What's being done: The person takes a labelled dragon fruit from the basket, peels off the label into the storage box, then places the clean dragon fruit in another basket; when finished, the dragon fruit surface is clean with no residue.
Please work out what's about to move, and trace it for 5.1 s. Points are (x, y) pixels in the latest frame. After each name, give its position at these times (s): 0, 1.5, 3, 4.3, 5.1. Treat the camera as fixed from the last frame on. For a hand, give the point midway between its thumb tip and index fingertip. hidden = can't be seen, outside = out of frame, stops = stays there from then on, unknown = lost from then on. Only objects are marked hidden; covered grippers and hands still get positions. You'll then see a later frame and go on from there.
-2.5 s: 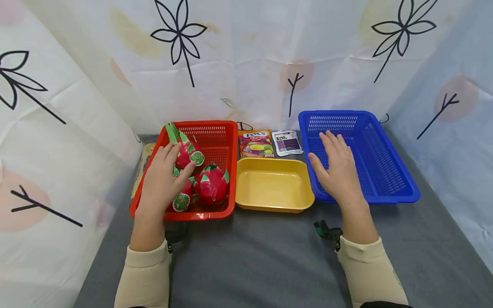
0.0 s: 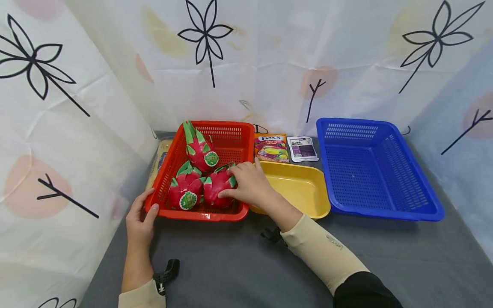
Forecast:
pink dragon fruit: (219, 189) (226, 180) (283, 259) (288, 255) (288, 255)
right hand: (222, 186) (236, 163) (301, 243) (288, 214) (224, 220)

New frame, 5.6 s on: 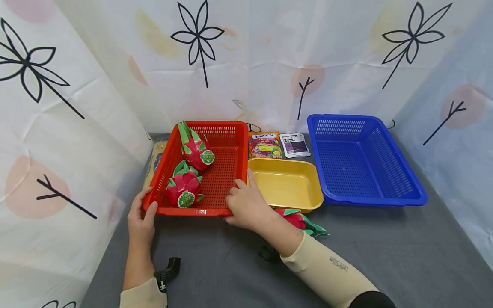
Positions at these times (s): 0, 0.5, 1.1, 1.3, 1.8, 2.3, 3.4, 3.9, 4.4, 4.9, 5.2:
pink dragon fruit: (293, 222) (293, 222) (293, 222) (293, 222) (293, 222) (293, 222) (291, 224) (287, 224) (285, 228) stops
round green label: hidden hidden (252, 190) (262, 193) (276, 219) (277, 220) (278, 219) (278, 221) (279, 225) (281, 210) (281, 181)
left hand: (150, 195) (150, 195) (150, 195) (150, 195) (150, 195) (158, 197) (267, 224) (268, 227) stops
right hand: (226, 213) (236, 209) (246, 193) (259, 194) (274, 216) (275, 219) (271, 221) (272, 222) (279, 217) (281, 202) (288, 173)

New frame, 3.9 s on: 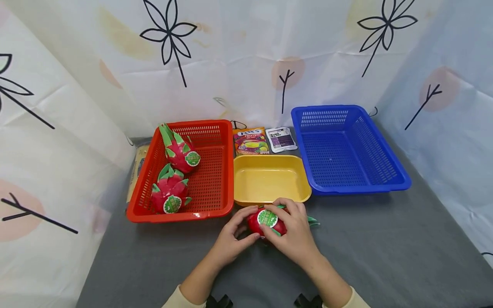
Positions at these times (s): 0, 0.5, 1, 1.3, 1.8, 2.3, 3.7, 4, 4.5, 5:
pink dragon fruit: (269, 223) (268, 228) (270, 226) (272, 226) (272, 227) (271, 226) (276, 228) (279, 228) (281, 229) (284, 238)
round green label: (267, 218) (269, 222) (268, 207) (265, 178) (243, 154) (247, 182) (251, 194) stops
left hand: (258, 225) (259, 228) (259, 228) (259, 228) (259, 229) (259, 229) (261, 235) (262, 228) stops
right hand: (262, 219) (268, 213) (268, 199) (272, 169) (249, 151) (248, 176) (304, 158) (359, 155) (409, 168) (404, 168)

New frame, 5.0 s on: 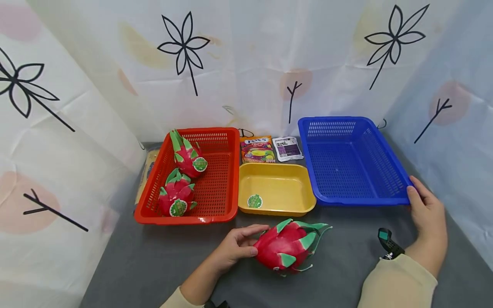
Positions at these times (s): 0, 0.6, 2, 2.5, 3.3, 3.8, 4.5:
pink dragon fruit: (285, 246) (326, 211) (352, 182) stops
left hand: (263, 237) (297, 204) (348, 180) (349, 170) (278, 166) (177, 184) (131, 205)

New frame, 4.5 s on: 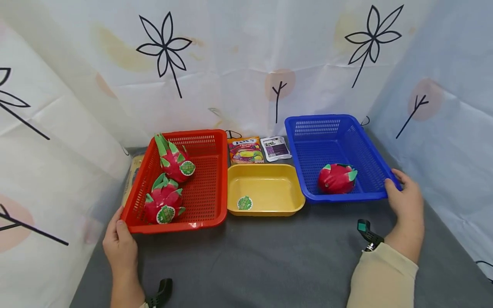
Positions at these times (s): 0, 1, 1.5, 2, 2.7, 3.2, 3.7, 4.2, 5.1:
pink dragon fruit: (164, 202) (164, 202) (164, 202) (164, 202) (162, 203) (162, 205) (171, 205) (168, 188) (255, 215)
round green label: (166, 215) (166, 215) (166, 215) (166, 215) (166, 215) (152, 217) (158, 209) (150, 194) (243, 210)
right hand: (395, 174) (308, 156) (243, 175) (182, 190) (170, 201) (164, 202) (172, 192) (173, 175) (273, 197)

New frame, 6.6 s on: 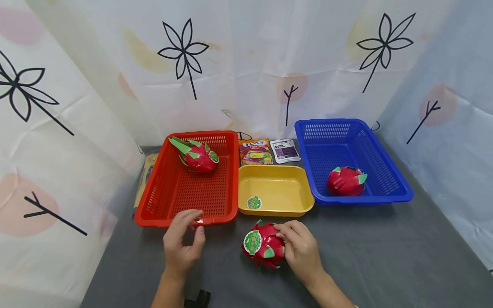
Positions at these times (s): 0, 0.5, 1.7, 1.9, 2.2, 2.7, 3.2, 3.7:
round green label: (253, 242) (252, 243) (253, 245) (252, 245) (249, 244) (252, 200) (249, 167) (252, 184)
left hand: (200, 222) (259, 238) (262, 243) stops
right hand: (275, 231) (274, 231) (251, 237) (251, 237) (247, 237) (254, 194) (254, 165) (256, 182)

